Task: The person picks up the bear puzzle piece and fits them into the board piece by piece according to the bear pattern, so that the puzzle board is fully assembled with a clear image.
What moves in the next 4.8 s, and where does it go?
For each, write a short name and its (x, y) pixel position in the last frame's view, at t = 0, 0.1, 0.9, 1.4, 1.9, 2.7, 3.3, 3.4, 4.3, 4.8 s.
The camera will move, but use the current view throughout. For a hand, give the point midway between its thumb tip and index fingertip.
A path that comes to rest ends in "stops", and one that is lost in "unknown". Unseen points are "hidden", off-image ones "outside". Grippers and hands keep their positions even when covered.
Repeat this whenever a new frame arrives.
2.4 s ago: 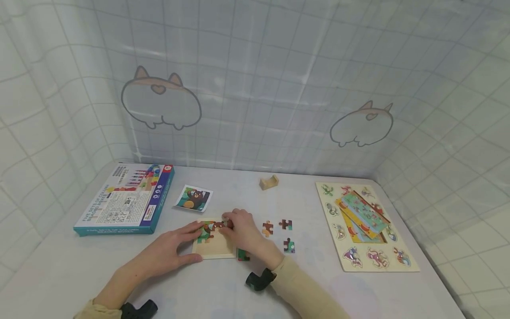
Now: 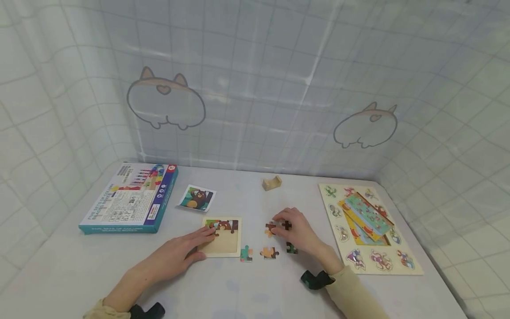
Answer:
brown and orange bear-face puzzle piece: (271, 229) (271, 229) (271, 229) (270, 229) (270, 228) (238, 225) (223, 230) stops
right hand: (264, 227) (266, 228) (266, 233) (266, 232) (266, 232) (235, 230) (218, 233) (217, 234) (215, 237) (215, 240)

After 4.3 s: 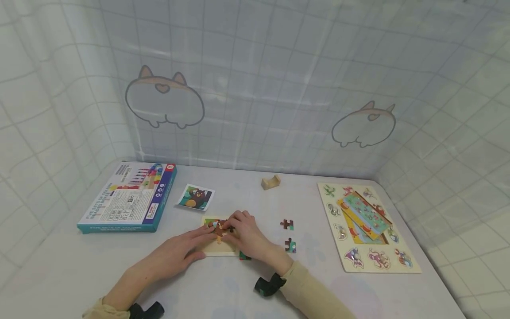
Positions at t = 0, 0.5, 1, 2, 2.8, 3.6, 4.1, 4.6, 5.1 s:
dark brown and teal edge puzzle piece: (287, 224) (287, 224) (287, 224) (287, 224) (286, 223) (285, 222) (243, 226) (232, 229) (232, 231)
right hand: (214, 236) (214, 239) (215, 239) (264, 224) (281, 226) (281, 226) (239, 230) (224, 234) (223, 236)

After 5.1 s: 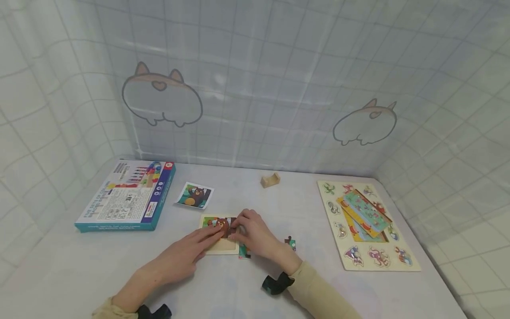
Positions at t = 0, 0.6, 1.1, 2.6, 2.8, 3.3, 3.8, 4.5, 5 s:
teal corner puzzle piece: (244, 252) (244, 252) (244, 252) (244, 252) (247, 250) (249, 248) (249, 247) (249, 243) (235, 239)
right hand: (222, 235) (222, 235) (224, 237) (247, 239) (248, 244) (244, 255) (244, 254) (246, 249) (231, 246)

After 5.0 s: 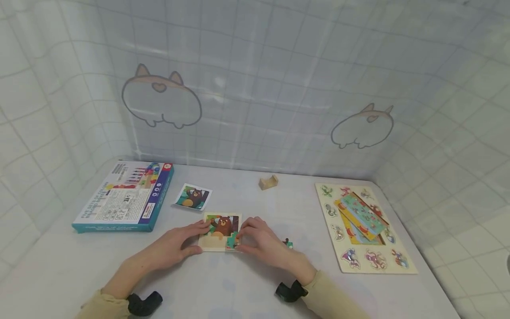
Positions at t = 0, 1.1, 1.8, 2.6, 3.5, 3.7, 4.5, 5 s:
teal corner puzzle piece: (233, 240) (209, 238) (208, 238) (209, 241) (213, 241) stops
right hand: (229, 248) (202, 245) (202, 246) (208, 242) (220, 233) (220, 233) (247, 235) (263, 241)

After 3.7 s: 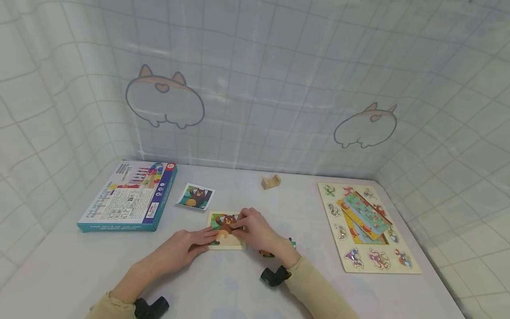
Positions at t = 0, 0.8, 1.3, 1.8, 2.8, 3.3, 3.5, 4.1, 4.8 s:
orange and brown edge puzzle piece: (266, 253) (266, 253) (266, 253) (268, 252) (267, 251) (266, 249) (263, 242) (245, 234) (227, 232)
right hand: (223, 232) (250, 234) (266, 240) (264, 249) (263, 255) (263, 252) (260, 246) (242, 238) (224, 236)

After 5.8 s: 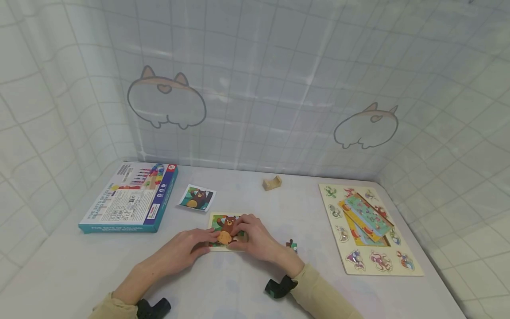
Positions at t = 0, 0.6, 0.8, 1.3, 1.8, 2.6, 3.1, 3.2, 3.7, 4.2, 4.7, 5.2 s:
right hand: (222, 245) (222, 245) (222, 246) (221, 246) (224, 241) (225, 243) (228, 241) (233, 240) (273, 239) (285, 249) stops

